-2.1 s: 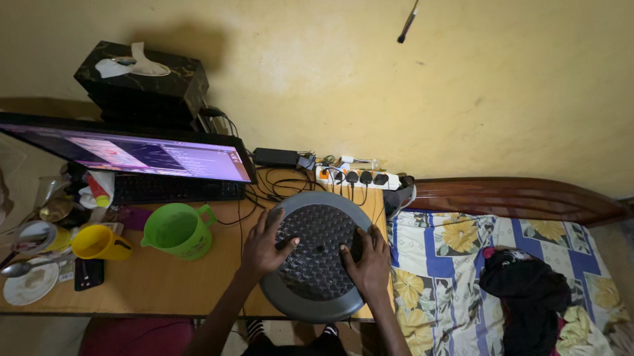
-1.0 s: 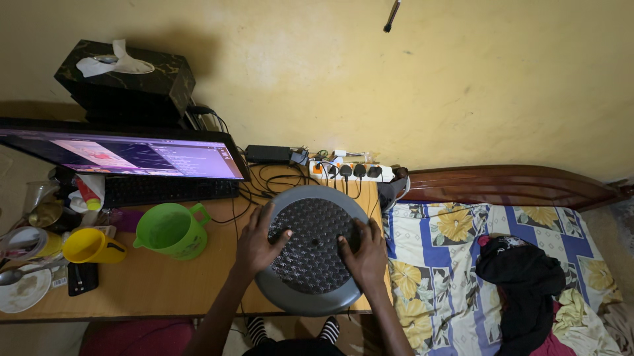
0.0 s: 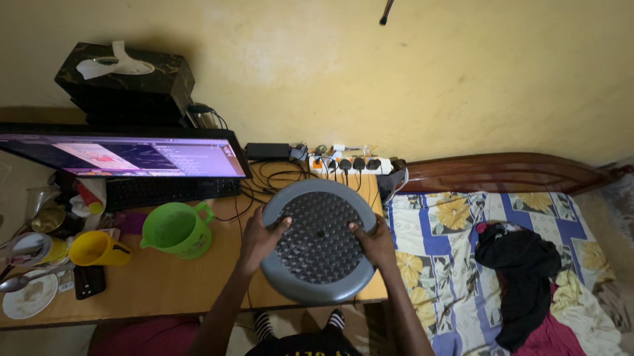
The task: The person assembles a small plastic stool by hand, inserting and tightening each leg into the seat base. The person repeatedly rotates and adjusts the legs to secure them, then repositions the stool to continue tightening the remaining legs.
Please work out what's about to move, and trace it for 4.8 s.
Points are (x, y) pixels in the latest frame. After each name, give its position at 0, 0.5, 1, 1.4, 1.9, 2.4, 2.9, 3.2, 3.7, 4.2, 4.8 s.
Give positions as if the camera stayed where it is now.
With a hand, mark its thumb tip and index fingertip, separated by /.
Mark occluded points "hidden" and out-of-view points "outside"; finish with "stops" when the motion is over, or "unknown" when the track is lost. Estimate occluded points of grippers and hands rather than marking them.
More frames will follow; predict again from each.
small grey plastic stool with round seat and black legs: (318, 240) (326, 276) (299, 332) outside outside outside outside outside outside outside outside
left hand: (291, 219)/(273, 209) (297, 255)/(273, 237) (257, 324)/(234, 313) outside/(235, 342) outside outside outside outside outside outside outside
right hand: (350, 226)/(372, 215) (362, 260)/(383, 248) (345, 305)/(357, 291) (355, 340)/(354, 329) outside outside outside outside outside outside outside

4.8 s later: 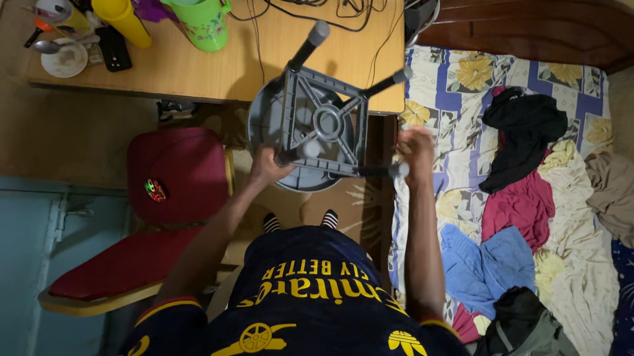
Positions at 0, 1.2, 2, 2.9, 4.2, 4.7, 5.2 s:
small grey plastic stool with round seat and black legs: (315, 124) (330, 129) (332, 141) (329, 127) (345, 101) (338, 98) (332, 101)
left hand: (295, 163)/(284, 162) (306, 133)/(299, 132) (292, 167)/(302, 148) (306, 132)/(303, 119) (299, 116)/(311, 117) (296, 138)/(295, 135) (278, 146)/(287, 132)
right hand: (411, 132)/(409, 132) (368, 140)/(369, 147) (370, 147)/(379, 148) (397, 145)/(389, 143) (330, 162)/(343, 153) (334, 170)/(351, 154) (328, 164)/(337, 147)

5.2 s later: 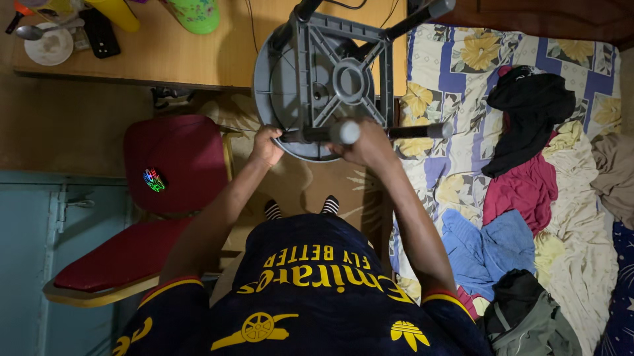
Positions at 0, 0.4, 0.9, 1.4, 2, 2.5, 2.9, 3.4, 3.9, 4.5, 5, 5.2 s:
small grey plastic stool with round seat and black legs: (332, 84) (335, 85) (333, 103) (322, 104) (332, 121) (336, 126) (334, 134) (341, 128) (346, 112) (323, 106) (312, 118) (316, 130)
left hand: (277, 131)/(285, 118) (273, 111)/(263, 100) (307, 95)/(307, 98) (311, 109)/(302, 116) (309, 124)/(298, 127) (298, 169)/(309, 137) (289, 157)/(297, 155) (304, 155)/(312, 157) (349, 140)/(342, 144) (336, 145)/(320, 142) (329, 152)/(321, 149) (324, 161)/(325, 156)
right hand: (327, 151)/(337, 133) (339, 139)/(345, 130) (334, 153)/(342, 151) (332, 176)/(332, 159) (367, 111)/(374, 122) (371, 127)/(368, 128) (368, 132)/(367, 136) (377, 137)/(386, 139) (385, 125)/(390, 123) (337, 147)/(343, 152) (341, 160)/(346, 157) (343, 163)/(350, 179)

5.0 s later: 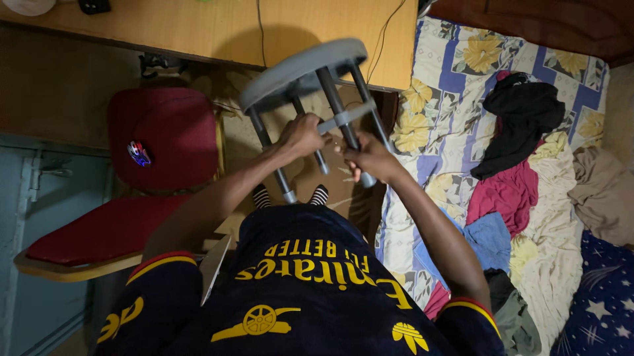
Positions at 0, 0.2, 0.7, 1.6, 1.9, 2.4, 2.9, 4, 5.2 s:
small grey plastic stool with round seat and black legs: (313, 104) (315, 117) (311, 125) (299, 107) (288, 99) (286, 106) (281, 98) (256, 37) (279, 99)
left hand: (326, 140)/(318, 137) (320, 149)/(321, 144) (325, 153)/(318, 150) (314, 143)/(301, 138) (300, 137)/(289, 134) (299, 134)/(292, 132) (296, 130)/(286, 130) (284, 76)/(275, 80) (294, 131)/(291, 130)
right hand: (339, 150)/(344, 147) (341, 152)/(346, 169) (335, 161)/(348, 172) (324, 140)/(325, 142) (312, 137)/(318, 137) (317, 133)/(325, 134) (308, 141)/(323, 148) (313, 78)/(317, 74) (310, 138)/(319, 138)

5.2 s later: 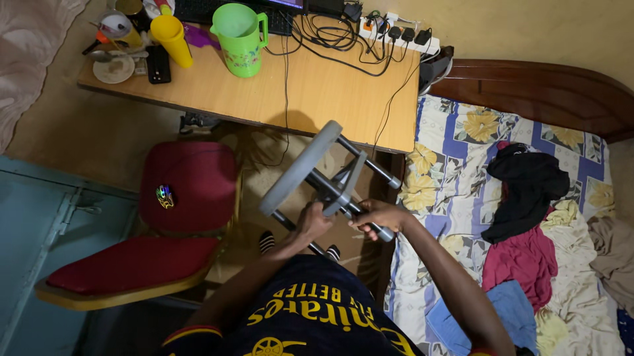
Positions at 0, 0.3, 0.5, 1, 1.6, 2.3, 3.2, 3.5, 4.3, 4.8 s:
right hand: (351, 224)/(358, 223) (349, 220)/(357, 223) (355, 209)/(362, 204) (359, 228)/(365, 228) (356, 226)/(370, 230) (358, 228)/(361, 229) (362, 222)/(368, 219) (358, 242)/(372, 244) (363, 236)/(366, 232) (358, 252)/(357, 240)

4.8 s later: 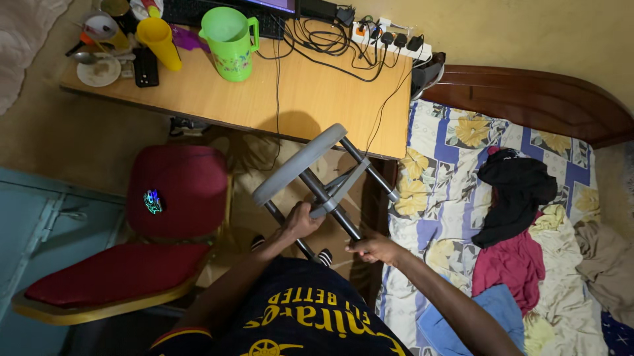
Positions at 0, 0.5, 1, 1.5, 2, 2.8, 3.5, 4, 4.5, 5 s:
small grey plastic stool with round seat and black legs: (320, 186) (307, 179) (314, 162) (325, 161) (325, 164) (315, 171) (318, 169) (322, 164) (315, 164) (318, 171)
left hand: (323, 217)/(314, 217) (326, 204)/(318, 204) (332, 196)/(327, 200) (323, 203)/(321, 195) (326, 202)/(321, 198) (333, 200)/(324, 198) (327, 201)/(324, 199) (325, 198)/(322, 193) (335, 195)/(330, 192) (332, 195)/(328, 197)
right hand: (349, 252)/(349, 240) (363, 216)/(368, 209) (353, 207)/(359, 210) (337, 214)/(345, 216) (337, 213)/(347, 215) (351, 200)/(354, 195) (340, 207)/(346, 213) (334, 206)/(339, 211) (353, 188)/(358, 186) (343, 191)/(351, 200)

